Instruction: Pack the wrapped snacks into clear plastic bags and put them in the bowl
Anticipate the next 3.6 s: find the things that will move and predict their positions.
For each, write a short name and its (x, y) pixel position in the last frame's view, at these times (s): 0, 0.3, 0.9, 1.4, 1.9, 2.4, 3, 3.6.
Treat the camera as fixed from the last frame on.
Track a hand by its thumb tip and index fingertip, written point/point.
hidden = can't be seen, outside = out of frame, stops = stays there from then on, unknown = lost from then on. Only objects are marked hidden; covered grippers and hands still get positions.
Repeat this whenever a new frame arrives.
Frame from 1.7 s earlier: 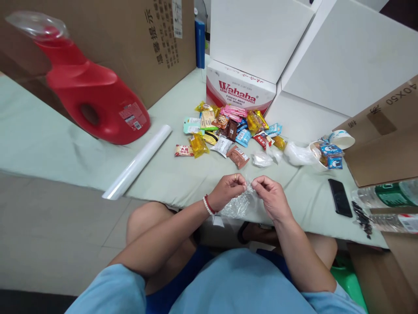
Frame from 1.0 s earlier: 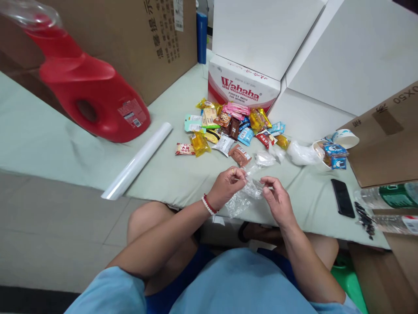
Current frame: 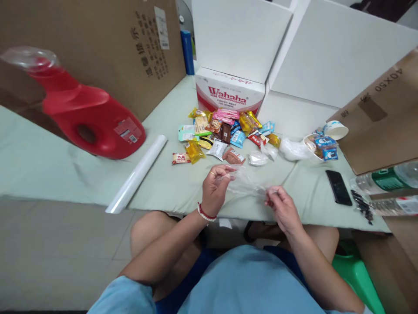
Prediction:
clear plastic wrap sheet: (247, 184) (262, 201) (240, 204) (239, 197) (245, 196) (246, 193) (247, 193) (242, 195)
left hand: (230, 175)/(227, 178) (253, 200)/(251, 203) (217, 205)/(204, 189) (205, 178)/(205, 181) (228, 186)/(229, 178) (225, 195)/(223, 180) (226, 186)/(226, 174) (220, 204)/(218, 188)
right hand: (271, 191)/(268, 195) (265, 210)/(271, 183) (262, 187)/(261, 189) (265, 184)/(266, 186) (265, 188)/(264, 185) (266, 170)/(265, 177) (245, 210)/(240, 197) (237, 201)/(228, 193)

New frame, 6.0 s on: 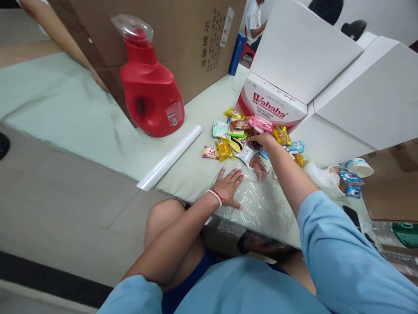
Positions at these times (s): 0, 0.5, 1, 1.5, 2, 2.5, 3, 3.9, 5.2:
clear plastic wrap sheet: (258, 201) (249, 205) (248, 202) (254, 203) (256, 209) (258, 198) (258, 195) (254, 194) (260, 199)
left hand: (243, 206)/(245, 176) (239, 208)/(242, 174) (237, 207)/(241, 173) (237, 196)/(238, 172) (235, 192)/(242, 186) (225, 201)/(239, 186) (236, 179)/(232, 179) (236, 181)/(239, 169) (246, 194)/(242, 194)

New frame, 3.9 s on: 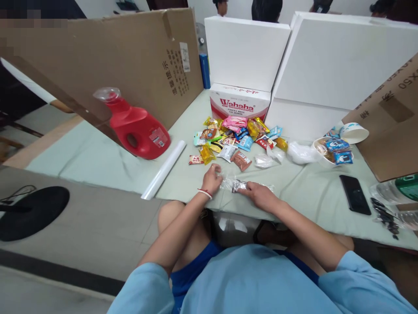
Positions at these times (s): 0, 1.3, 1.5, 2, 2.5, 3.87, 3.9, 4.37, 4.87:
clear plastic wrap sheet: (239, 185) (241, 188) (251, 187) (254, 189) (244, 185) (327, 146) (328, 145) (325, 146) (327, 150)
dark brown snack packet: (239, 186) (241, 188) (250, 187) (253, 188) (244, 185) (327, 146) (327, 145) (324, 146) (326, 150)
left hand: (221, 178)/(222, 167) (228, 187)/(225, 187) (242, 182)/(244, 184) (248, 189)/(250, 188) (240, 184)/(239, 178) (237, 200)/(242, 194) stops
right hand: (247, 195)/(236, 191) (250, 198)/(242, 192) (250, 198)/(241, 193) (263, 192)/(262, 190) (251, 182)/(248, 184) (328, 134)/(329, 137) (329, 134)/(330, 137) (328, 136)/(332, 134) (324, 142)/(324, 146)

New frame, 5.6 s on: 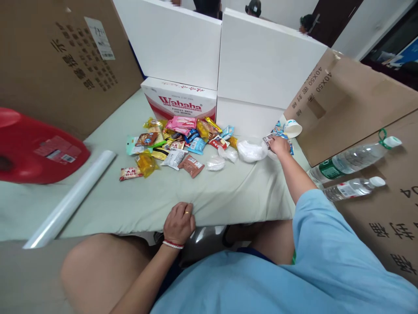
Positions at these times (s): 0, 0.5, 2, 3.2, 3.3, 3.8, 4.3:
clear plastic wrap sheet: (228, 154) (228, 154) (230, 154) (199, 190) (196, 193) (195, 192) (199, 191)
white paper bowl of snacks: (276, 146) (280, 143) (268, 132) stops
left hand: (189, 212)/(194, 205) (189, 213)/(194, 205) (196, 194)/(202, 194) (186, 178)/(183, 179) (189, 178)/(186, 181) (194, 188)/(192, 190) (200, 198)/(198, 191)
right hand: (272, 140)/(272, 140) (272, 147)/(273, 141) (236, 160)/(233, 160) (212, 187)/(215, 189) (216, 183)/(218, 183) (191, 192)/(199, 194) (199, 185)/(205, 191)

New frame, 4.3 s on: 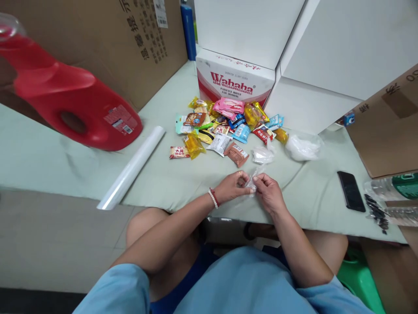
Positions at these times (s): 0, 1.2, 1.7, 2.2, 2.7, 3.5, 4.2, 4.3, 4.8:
clear plastic wrap sheet: (251, 182) (253, 182) (248, 175) (241, 184) (254, 184) (254, 173) (248, 186) (245, 187) (267, 191)
left hand: (255, 191)/(248, 182) (243, 172)/(241, 176) (229, 156)/(223, 162) (232, 158)/(226, 161) (242, 171)/(236, 171) (243, 178)/(236, 178) (231, 167)/(226, 180) (232, 169)/(225, 183) (230, 174)/(227, 176)
right hand: (255, 177)/(256, 184) (270, 178)/(272, 184) (282, 185)/(283, 185) (247, 184)/(248, 185) (261, 181)/(261, 180) (281, 172)/(281, 174) (276, 172)/(272, 168) (257, 193)/(251, 184) (259, 217)/(250, 208)

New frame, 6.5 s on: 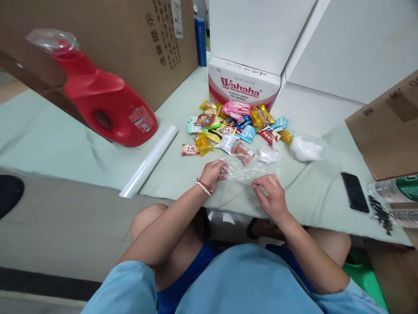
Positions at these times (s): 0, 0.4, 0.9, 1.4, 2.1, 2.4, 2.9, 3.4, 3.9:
clear plastic wrap sheet: (250, 170) (248, 182) (241, 182) (249, 187) (244, 190) (246, 191) (247, 192) (247, 193) (245, 198)
yellow and black snack packet: (214, 136) (214, 136) (214, 136) (214, 136) (214, 136) (214, 136) (214, 136) (211, 135) (238, 164)
left hand: (229, 162)/(229, 165) (221, 161)/(214, 157) (221, 159)/(210, 151) unknown
right hand: (255, 186)/(251, 185) (236, 212)/(228, 210) (225, 217)/(215, 208) (212, 218)/(209, 216) (265, 189)/(264, 178) (252, 145)/(250, 145) (232, 141)/(232, 134) (210, 139)/(212, 130) (236, 170)/(233, 157)

